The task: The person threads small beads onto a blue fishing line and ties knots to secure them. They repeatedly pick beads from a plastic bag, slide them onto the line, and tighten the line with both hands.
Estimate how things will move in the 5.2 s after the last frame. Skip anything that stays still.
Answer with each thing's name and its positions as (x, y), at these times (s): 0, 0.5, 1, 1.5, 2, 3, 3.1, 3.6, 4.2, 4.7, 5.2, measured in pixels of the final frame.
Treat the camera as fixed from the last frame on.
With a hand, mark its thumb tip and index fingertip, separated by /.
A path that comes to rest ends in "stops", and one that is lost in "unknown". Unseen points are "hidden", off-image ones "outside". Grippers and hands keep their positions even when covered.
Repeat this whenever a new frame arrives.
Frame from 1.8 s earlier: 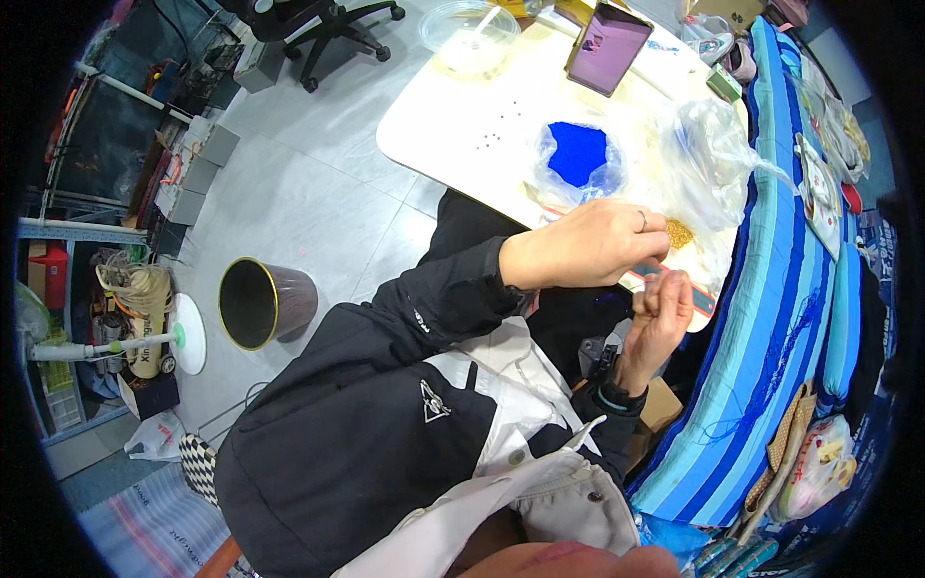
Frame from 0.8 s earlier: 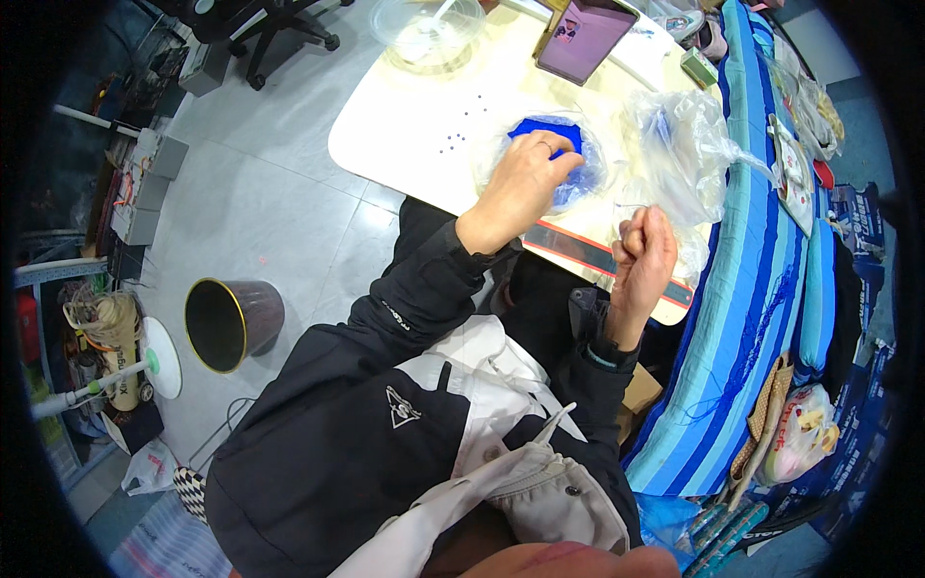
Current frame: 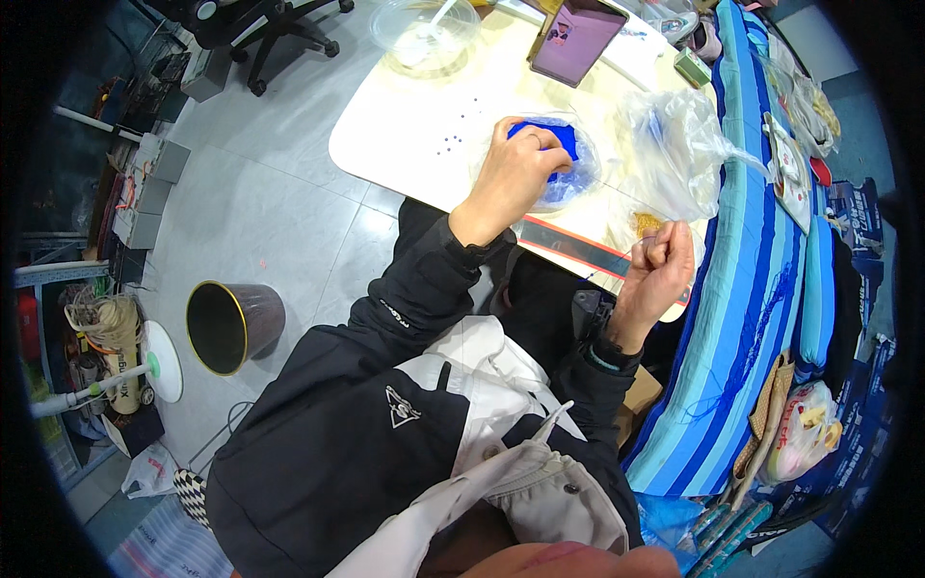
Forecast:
blue line with beads: (665, 225) (640, 244) (638, 274) (645, 279) (620, 264) (618, 312) (628, 307) (607, 279) (594, 284) (577, 281) (600, 287)
left hand: (551, 165)/(561, 164) (626, 249)/(626, 243) (608, 213)/(599, 224) (556, 161)/(555, 183) (462, 168)/(454, 166) (605, 308)/(603, 300) (587, 284)/(580, 281) (591, 281)/(583, 281) (586, 285)/(571, 300) (580, 273)/(570, 289) (585, 269)/(587, 293)
right hand: (684, 223)/(664, 247) (662, 248)/(638, 259) (664, 309)/(656, 318) (756, 371)/(754, 380) (756, 375)/(756, 375) (642, 312)/(627, 314) (683, 316)/(669, 324) (630, 291)/(611, 305) (659, 278)/(636, 257) (619, 276)/(576, 286) (640, 278)/(627, 286)

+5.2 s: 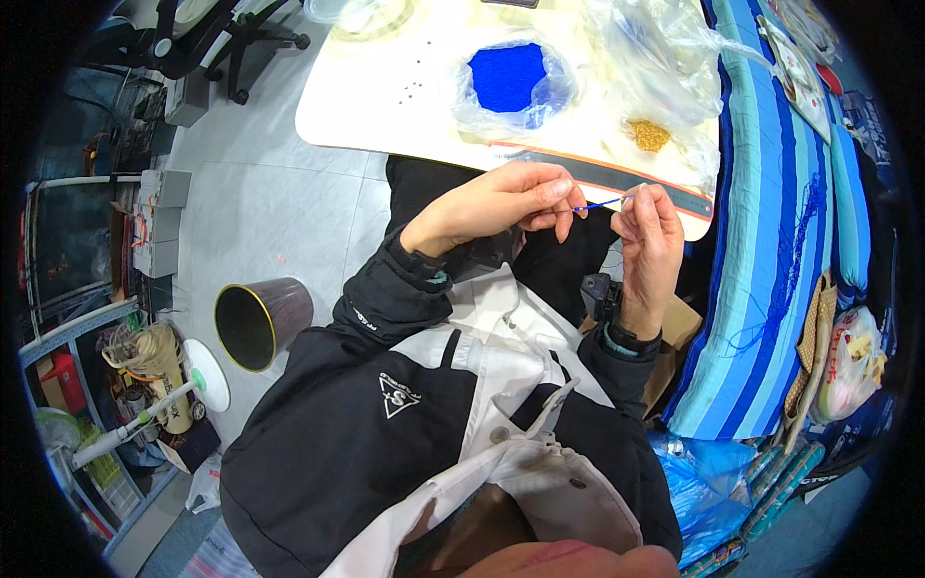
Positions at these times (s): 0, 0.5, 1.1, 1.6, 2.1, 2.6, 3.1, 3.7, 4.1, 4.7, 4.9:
blue line with beads: (598, 205) (615, 203) (695, 196) (696, 175) (691, 201) (687, 195) (693, 193) (695, 195) (693, 196) (697, 193) (702, 197)
left hand: (573, 185)/(584, 214) (581, 209)/(577, 227) (639, 189)/(627, 202) (646, 139)/(638, 133) (615, 116)/(613, 111) (662, 189)/(683, 180) (678, 190)/(687, 183) (667, 169)/(674, 167) (632, 141)/(639, 136) (672, 178)/(675, 174) (675, 188)/(684, 181)
right hand: (644, 190)/(631, 200) (652, 202)/(643, 199) (769, 213)/(759, 227) (729, 185)/(721, 194) (731, 202)/(723, 207) (720, 194)/(710, 205) (722, 198)/(713, 208) (728, 208)/(717, 217) (728, 212)/(716, 218) (729, 212)/(716, 220) (732, 212)/(723, 215)

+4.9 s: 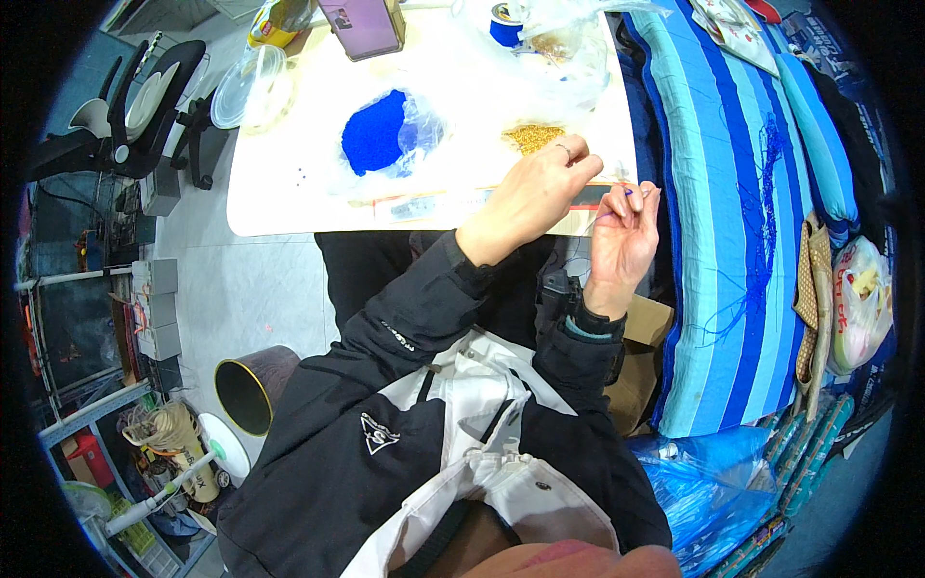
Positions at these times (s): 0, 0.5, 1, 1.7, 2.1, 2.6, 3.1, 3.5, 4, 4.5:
blue line with beads: (616, 185) (507, 141) (445, 137) (456, 140) (457, 133) (527, 137) (503, 160) (542, 185) (666, 206) (585, 259)
left hand: (579, 186)/(587, 175) (441, 140)/(450, 127) (391, 135)/(395, 124) (448, 157)/(454, 144) (424, 137)/(417, 132) (387, 127)/(392, 117) (475, 152)/(487, 149) (511, 183)/(509, 178) (531, 143)/(533, 133) (555, 254)/(547, 256)
right hand: (660, 189)/(648, 196) (556, 153)/(549, 156) (474, 158)/(470, 153) (453, 149)/(456, 140) (490, 134)/(487, 131) (547, 136)/(542, 129) (514, 160)/(502, 173) (571, 172)/(563, 175) (705, 222)/(687, 232) (609, 245)/(599, 255)

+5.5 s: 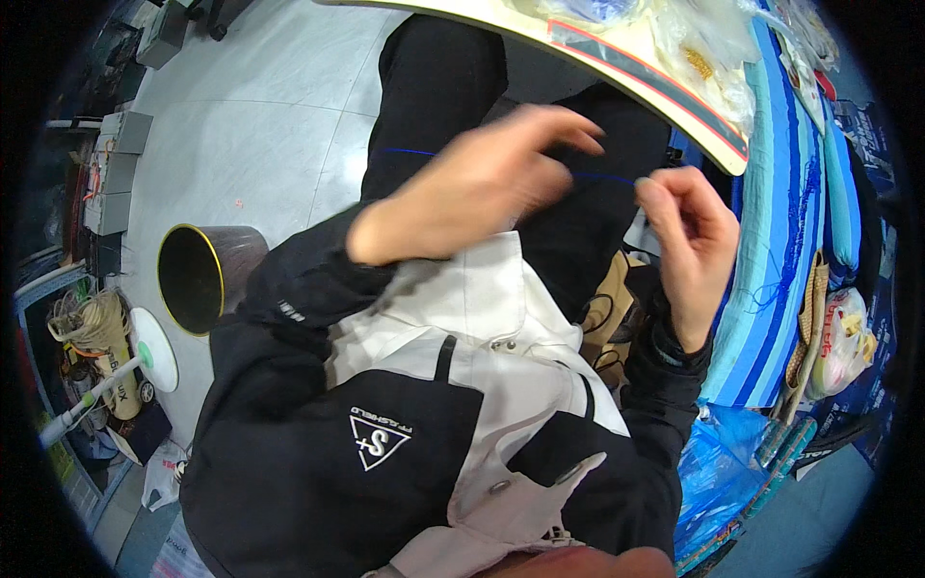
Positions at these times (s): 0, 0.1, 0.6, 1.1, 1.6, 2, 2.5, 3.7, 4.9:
blue line with beads: (600, 178) (609, 184) (477, 173) (594, 175) (519, 153) (621, 185) (591, 202) (537, 155) (512, 150)
left hand: (555, 166)/(573, 145) (590, 208)/(596, 197) (169, 149)/(170, 151) (565, 187)/(563, 173) (176, 127)/(174, 132) (613, 198)/(620, 185) (564, 185)/(564, 178) (311, 75)/(309, 67) (275, 76)/(273, 72)
right hand: (636, 190)/(642, 198) (619, 179)/(624, 187) (763, 264)/(748, 275) (615, 176)/(615, 186) (737, 222)/(725, 231) (630, 184)/(618, 207) (618, 208)/(604, 219) (684, 230)/(659, 248) (675, 238)/(664, 243)

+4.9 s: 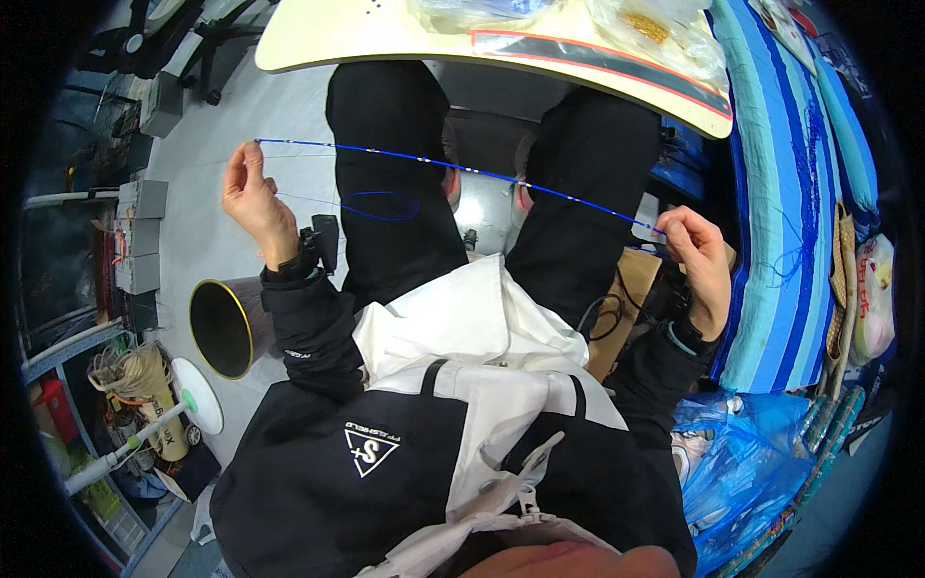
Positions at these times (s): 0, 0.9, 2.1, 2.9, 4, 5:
blue line with beads: (465, 169) (443, 158) (459, 172) (471, 150) (498, 147) (467, 147)
left hand: (250, 145)/(249, 141) (249, 146)/(250, 142) (249, 150)/(246, 144) (270, 140)/(268, 133) (342, 132)/(341, 126) (336, 137)/(336, 131)
right hand: (665, 222)/(655, 230) (639, 226)/(631, 227) (631, 231)/(626, 227) (651, 207)/(644, 203) (640, 172)/(657, 174) (571, 159)/(606, 152)

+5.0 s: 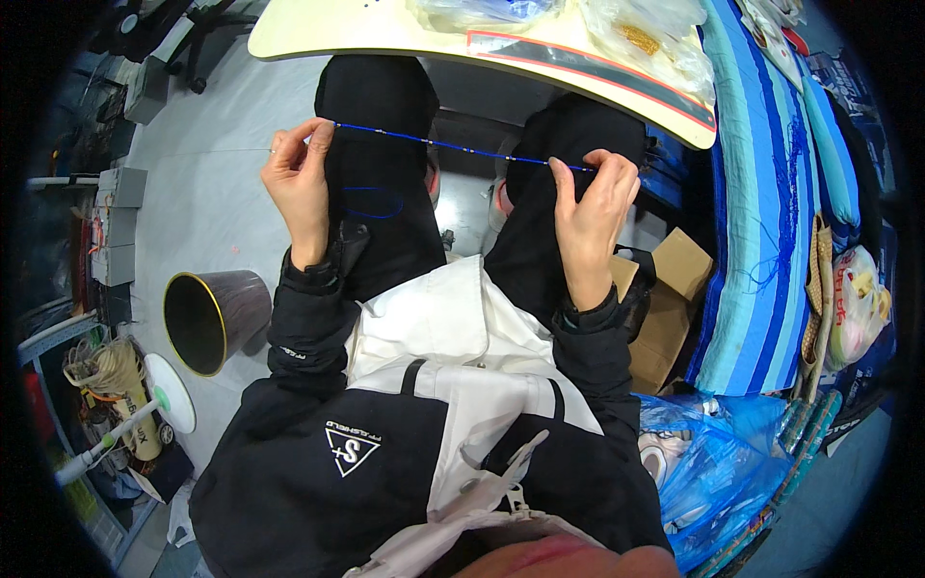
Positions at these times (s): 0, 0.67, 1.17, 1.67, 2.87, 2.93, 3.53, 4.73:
blue line with beads: (455, 146) (439, 134) (435, 144) (432, 148) (418, 150) (417, 150) (505, 176) (414, 122)
left hand: (325, 129)/(324, 123) (327, 131)/(326, 128) (331, 131)/(329, 129) (332, 136)/(330, 132) (348, 138)/(345, 132) (352, 139)/(347, 132) (378, 145)/(370, 138) (306, 138)/(310, 136)
right hand: (557, 163)/(592, 157) (511, 154)/(562, 142) (466, 151)/(525, 129) (429, 149)/(489, 121) (401, 150)/(440, 116) (395, 151)/(421, 113) (392, 150)/(394, 140) (469, 120)/(464, 129)

